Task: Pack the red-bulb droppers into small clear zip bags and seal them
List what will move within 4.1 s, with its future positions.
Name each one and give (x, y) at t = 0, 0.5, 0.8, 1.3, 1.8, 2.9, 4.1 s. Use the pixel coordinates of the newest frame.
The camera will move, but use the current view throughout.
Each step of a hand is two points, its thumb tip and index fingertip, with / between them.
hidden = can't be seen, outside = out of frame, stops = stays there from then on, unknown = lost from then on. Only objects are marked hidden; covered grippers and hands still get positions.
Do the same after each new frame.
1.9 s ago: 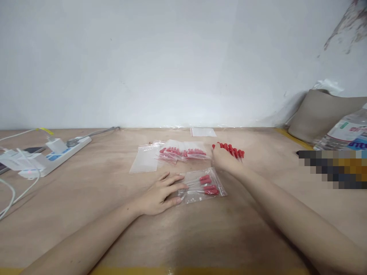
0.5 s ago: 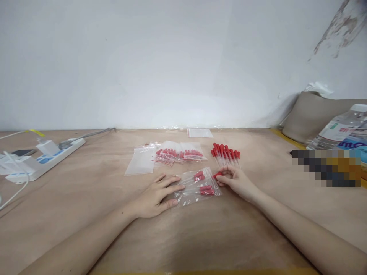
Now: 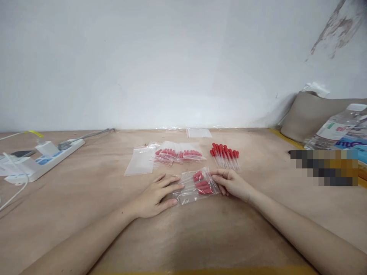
clear zip bag: (196, 186) (198, 186) (216, 157) (196, 153) stops
clear zip bag: (140, 162) (140, 162) (140, 162) (140, 162) (150, 162) (201, 191) (201, 190)
red-bulb dropper: hidden hidden hidden hidden (219, 148) (227, 172) (205, 186)
left hand: (177, 201)/(185, 187) (177, 201)/(185, 181) (156, 167)/(154, 162) (144, 165)/(144, 163) (149, 163)/(158, 155) (181, 200)/(189, 189) (183, 202)/(190, 188)
right hand: (211, 177)/(207, 176) (207, 177)/(208, 179) (232, 151)/(227, 150) (202, 155)/(206, 156) (214, 144)/(215, 142) (235, 160)/(239, 164) (215, 185)/(219, 182)

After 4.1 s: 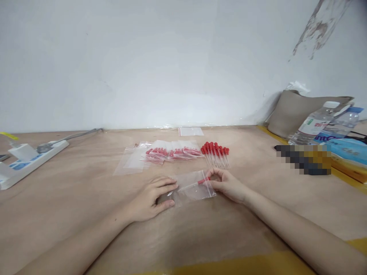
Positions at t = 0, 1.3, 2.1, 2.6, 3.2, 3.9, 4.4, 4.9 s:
red-bulb dropper: (194, 184) (197, 196) stops
red-bulb dropper: hidden (216, 146) (228, 167) (206, 182) (195, 191) stops
red-bulb dropper: hidden hidden hidden hidden hidden (221, 152) (214, 149) (227, 170)
left hand: (174, 202)/(181, 186) (170, 203)/(184, 197) (172, 202)/(184, 196) (172, 202)/(181, 183) (172, 202)/(182, 187) (171, 201)/(183, 192) (171, 202)/(183, 192) (171, 201)/(183, 187)
right hand: (205, 183)/(210, 179) (210, 145)/(210, 142) (236, 151)/(239, 155) (218, 180)/(218, 177) (209, 193)/(211, 191) (218, 148)/(217, 148) (212, 139)/(214, 139) (235, 157)/(241, 157)

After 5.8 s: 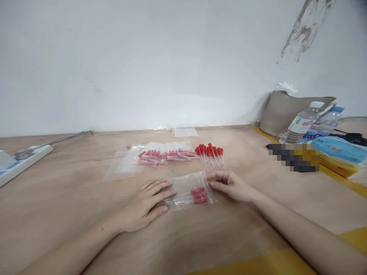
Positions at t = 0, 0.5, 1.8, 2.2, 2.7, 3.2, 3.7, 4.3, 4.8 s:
clear zip bag: (188, 190) (189, 190) (189, 191) (188, 191) (188, 191) (189, 191) (188, 191) (189, 190) (210, 151)
red-bulb dropper: hidden (212, 147) (186, 190) (186, 190) (186, 190) (186, 190) hidden hidden hidden
red-bulb dropper: hidden hidden hidden (206, 151) (218, 151) (206, 175) (189, 185) hidden hidden
left hand: (166, 207)/(177, 192) (165, 207)/(176, 194) (165, 207)/(177, 191) (166, 207)/(176, 189) (166, 206)/(177, 191) (166, 206)/(176, 187) (166, 206)/(176, 185) (166, 207)/(175, 189) (141, 173)/(137, 157)
right hand: (210, 184)/(205, 181) (207, 144)/(208, 146) (207, 186)/(202, 166) (202, 146)/(205, 145) (219, 138)/(222, 138) (215, 167)/(219, 168) (199, 181)/(200, 178) (201, 171)/(202, 173) (224, 144)/(221, 143)

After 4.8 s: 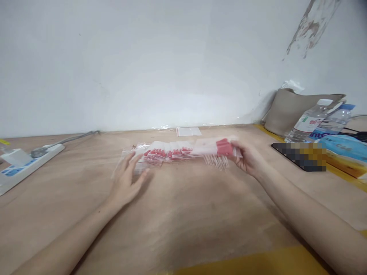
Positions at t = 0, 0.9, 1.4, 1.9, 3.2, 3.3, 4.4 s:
clear zip bag: (214, 149) (189, 150) stops
clear zip bag: (124, 160) (134, 159) (188, 191) (194, 199) (193, 195) (191, 195) (190, 193)
red-bulb dropper: hidden hidden (219, 156) (218, 152) (205, 186) (201, 187) (205, 186)
left hand: (147, 170)/(143, 155) (123, 161)/(126, 161) (172, 198)/(184, 181) (175, 208)/(184, 196) (176, 211)/(184, 189) stops
right hand: (228, 143)/(225, 141) (220, 144)/(223, 149) (215, 155)/(218, 159) (217, 154)/(223, 156) (215, 189)/(219, 184) (211, 191)/(215, 185) (208, 191)/(209, 184)

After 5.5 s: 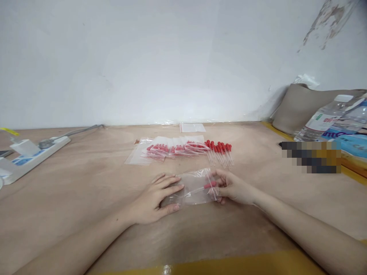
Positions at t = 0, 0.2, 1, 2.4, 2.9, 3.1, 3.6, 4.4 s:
red-bulb dropper: (201, 188) (202, 187) (197, 196) stops
red-bulb dropper: hidden hidden hidden (229, 169) (206, 183) (202, 186) (195, 189) (195, 189)
left hand: (178, 207)/(185, 186) (177, 205)/(184, 185) (177, 206)/(185, 185) (177, 205)/(176, 201) (177, 206)/(183, 186) (177, 205)/(185, 185) (178, 205)/(184, 187) (177, 205)/(181, 195)
right hand: (209, 192)/(207, 184) (210, 185)/(216, 180) (213, 195)/(213, 195) (237, 156)/(242, 156) (218, 184)/(219, 180) (214, 188)/(214, 183) (214, 179)/(213, 190) (218, 148)/(217, 148)

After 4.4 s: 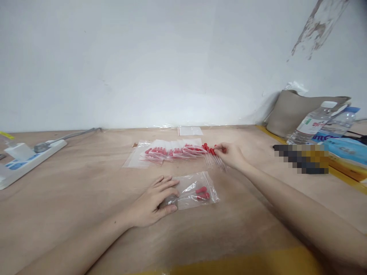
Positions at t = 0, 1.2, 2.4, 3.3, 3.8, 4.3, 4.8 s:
red-bulb dropper: (219, 154) (219, 170) (191, 189) stops
red-bulb dropper: hidden hidden hidden (210, 148) (216, 171) (196, 184) (187, 185)
left hand: (175, 208)/(179, 198) (175, 208)/(184, 194) (177, 207)/(184, 186) (175, 208)/(183, 191) unknown
right hand: (215, 151)/(214, 151) (227, 161)/(233, 161) (206, 186)/(204, 190) (211, 139)/(211, 141) (224, 162)/(228, 164) (205, 181)/(206, 177) (207, 172)/(208, 173)

